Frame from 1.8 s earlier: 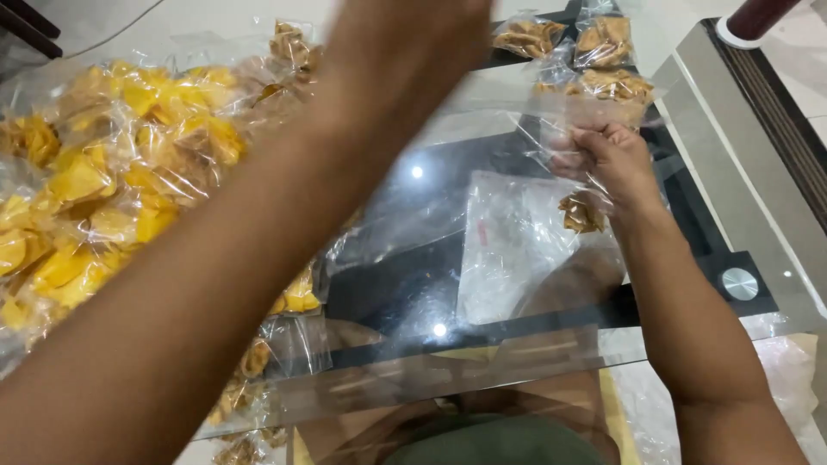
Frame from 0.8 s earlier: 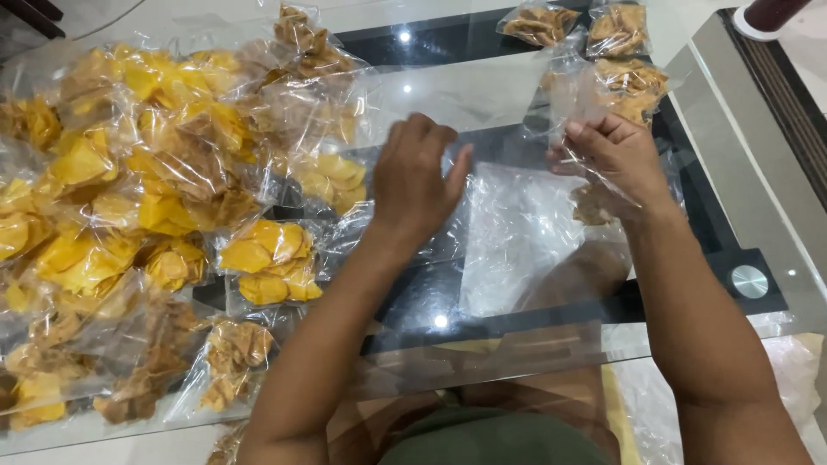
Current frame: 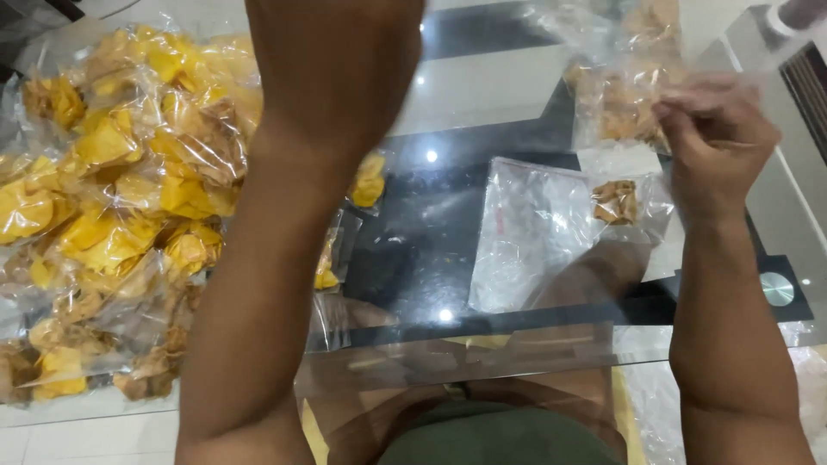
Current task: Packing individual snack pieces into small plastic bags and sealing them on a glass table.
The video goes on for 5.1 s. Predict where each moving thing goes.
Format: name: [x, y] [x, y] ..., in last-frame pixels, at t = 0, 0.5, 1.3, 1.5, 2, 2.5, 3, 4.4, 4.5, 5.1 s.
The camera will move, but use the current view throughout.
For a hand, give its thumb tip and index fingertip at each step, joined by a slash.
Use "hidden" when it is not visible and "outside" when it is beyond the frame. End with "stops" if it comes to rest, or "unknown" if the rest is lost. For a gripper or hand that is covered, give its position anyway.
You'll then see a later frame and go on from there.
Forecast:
large clear plastic bag: [543, 65] [478, 125] [442, 182] [437, 175] [480, 131] [483, 127] [518, 104] [502, 132] [510, 132] [492, 143]
small bag of yellow chips: [366, 181] [366, 181] [366, 181] [366, 181] [366, 181] [366, 181] [363, 184] [223, 192] [241, 207] [310, 261]
left hand: [413, 33]/[430, 46] [424, 239]/[436, 252] [585, 195]/[536, 164] [549, 171]/[538, 159] [572, 138]/[564, 147] [524, 162]/[510, 162] [335, 191]/[367, 143] [179, 205]/[198, 183] [209, 209]/[230, 192] [306, 275]/[300, 255]
right hand: [657, 105]/[669, 104] [658, 114]/[649, 84] [570, 151]/[592, 107] [578, 144]/[602, 95] [630, 112]/[679, 91] [609, 126]/[614, 105] [686, 97]/[706, 62] [604, 110]/[634, 77] [617, 96]/[657, 67] outside

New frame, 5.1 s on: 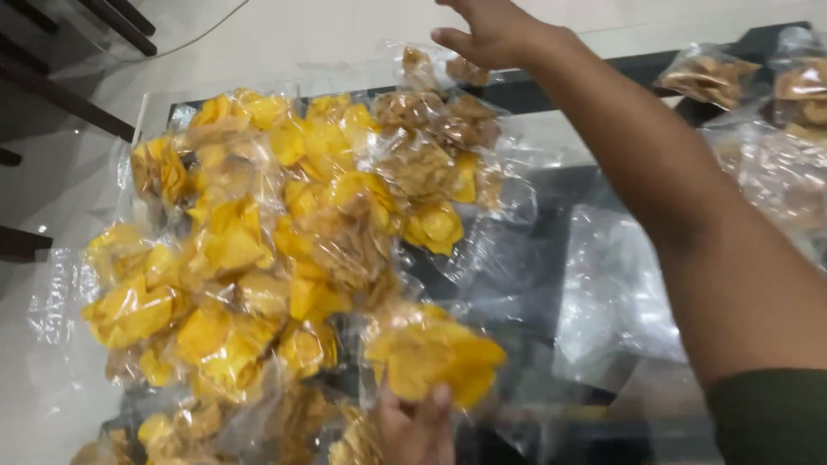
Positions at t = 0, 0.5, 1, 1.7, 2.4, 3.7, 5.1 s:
small bag of yellow chips: [433, 358] [427, 356] [432, 330] [570, 338] [380, 339] [404, 357] [404, 357]
small bag of brown snacks: [472, 124] [472, 124] [472, 124] [472, 124] [508, 132] [612, 313] [620, 349]
left hand: [437, 382]/[413, 342] [433, 382]/[420, 342] [428, 363]/[404, 313] [590, 397]/[534, 337] [358, 370]/[327, 348] [572, 271]/[594, 258] [627, 309]/[619, 297]
right hand: [439, 42]/[439, 5] [398, 62]/[407, 60] [414, 62]/[431, 56] [646, 340]/[598, 258] [499, 106]/[504, 87] [706, 374]/[714, 364] [660, 297]/[658, 283]

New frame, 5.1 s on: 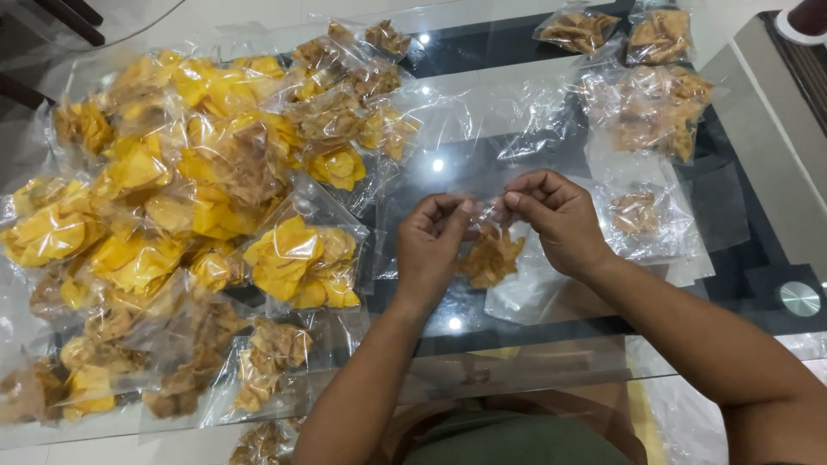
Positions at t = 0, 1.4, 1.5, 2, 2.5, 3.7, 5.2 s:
small bag of brown snacks: [490, 252] [487, 217] [487, 223] [485, 229] [488, 232] [482, 223] [488, 252]
left hand: [472, 204]/[470, 197] [469, 216]/[466, 192] [469, 216]/[469, 197] [476, 220]/[472, 211] [469, 210]/[446, 201] [463, 217]/[449, 181] [476, 219]/[473, 210]
right hand: [506, 197]/[507, 186] [521, 203]/[520, 178] [521, 201]/[520, 181] [513, 205]/[512, 197] [522, 195]/[535, 174] [512, 206]/[510, 172] [510, 217]/[504, 212]

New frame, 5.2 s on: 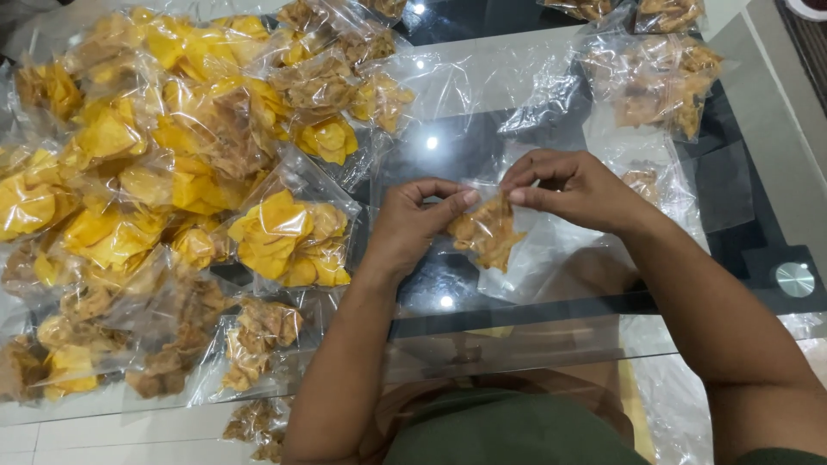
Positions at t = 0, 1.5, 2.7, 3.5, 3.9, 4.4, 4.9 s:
large clear plastic bag: [510, 123] [526, 156] [528, 188] [528, 183] [529, 178] [540, 178] [547, 176]
small bag of brown snacks: [486, 229] [690, 132] [698, 157] [716, 148] [670, 203] [714, 170] [533, 204]
left hand: [473, 194]/[470, 185] [431, 171]/[401, 139] [598, 244]/[575, 195] [560, 221]/[554, 215] [555, 207]/[558, 193] [580, 217]/[591, 215] [604, 242]/[613, 236]
right hand: [509, 193]/[503, 187] [711, 136]/[734, 149] [723, 191]/[738, 181] [748, 175]/[765, 174] [721, 218]/[722, 218] [755, 187]/[763, 187] [606, 222]/[585, 207]

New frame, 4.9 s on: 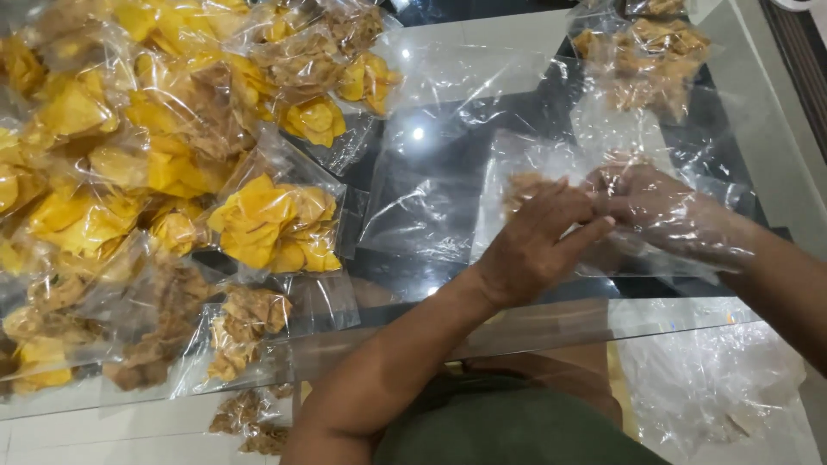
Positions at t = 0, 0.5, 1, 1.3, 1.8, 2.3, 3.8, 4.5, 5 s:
large clear plastic bag: [543, 161] [538, 163] [530, 178] [539, 183] [535, 183] [531, 162] [525, 114] stops
small bag of brown snacks: [527, 191] [435, 185] [404, 221] [428, 226] hidden hidden hidden [392, 191] [392, 191]
small bag of golden-brown snacks: [641, 88] [641, 88] [641, 88] [641, 88] [641, 88] [641, 88] [680, 78] [519, 124] [487, 234]
left hand: [599, 228]/[609, 221] [611, 250]/[618, 240] [581, 253]/[596, 229] [420, 232]/[433, 217] [455, 250]/[441, 201] [461, 240]/[427, 180] [407, 147]/[420, 165] [427, 155]/[430, 136] [467, 179]/[468, 182]
right hand: [600, 209]/[580, 193] [487, 195]/[485, 199] [451, 220]/[448, 236] [451, 220]/[450, 229] [458, 210]/[466, 216] [702, 85]/[666, 91] [709, 79]/[719, 81] [554, 142]/[564, 113] [506, 171]/[503, 147]

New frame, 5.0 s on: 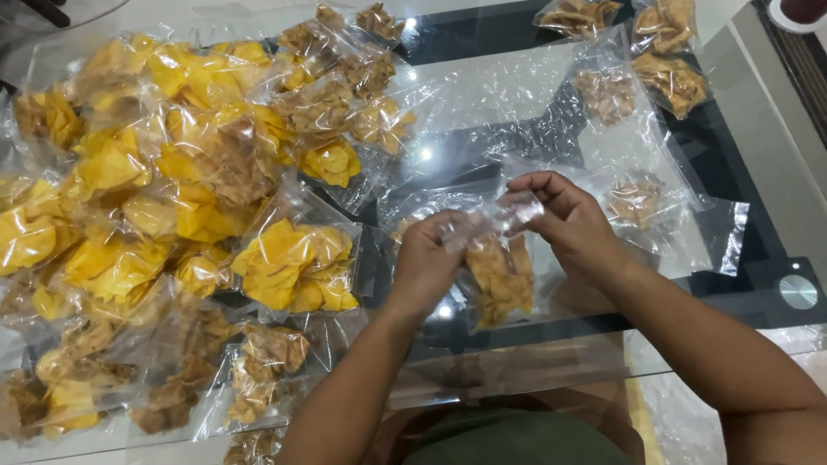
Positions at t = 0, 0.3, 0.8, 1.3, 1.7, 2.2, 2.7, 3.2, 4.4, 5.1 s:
small bag of golden-brown snacks: [499, 271] [497, 268] [493, 272] [495, 276] [498, 271] [499, 271] [498, 269] [499, 262] [494, 256] [495, 252]
left hand: [477, 221]/[478, 223] [471, 197]/[492, 235] [469, 207]/[465, 214] [459, 211]/[443, 217] [470, 221]/[465, 194] [469, 220]/[466, 199] [473, 216]/[469, 209] [457, 212]/[443, 207] [470, 229]/[461, 202] [469, 212]/[461, 201]
right hand: [515, 210]/[512, 186] [520, 199]/[515, 195] [527, 198]/[529, 196] [526, 200]/[531, 194] [522, 209]/[520, 179] [521, 209]/[518, 187] [521, 208]/[516, 199] [528, 197]/[529, 181] [517, 218]/[514, 192] [521, 204]/[515, 183]

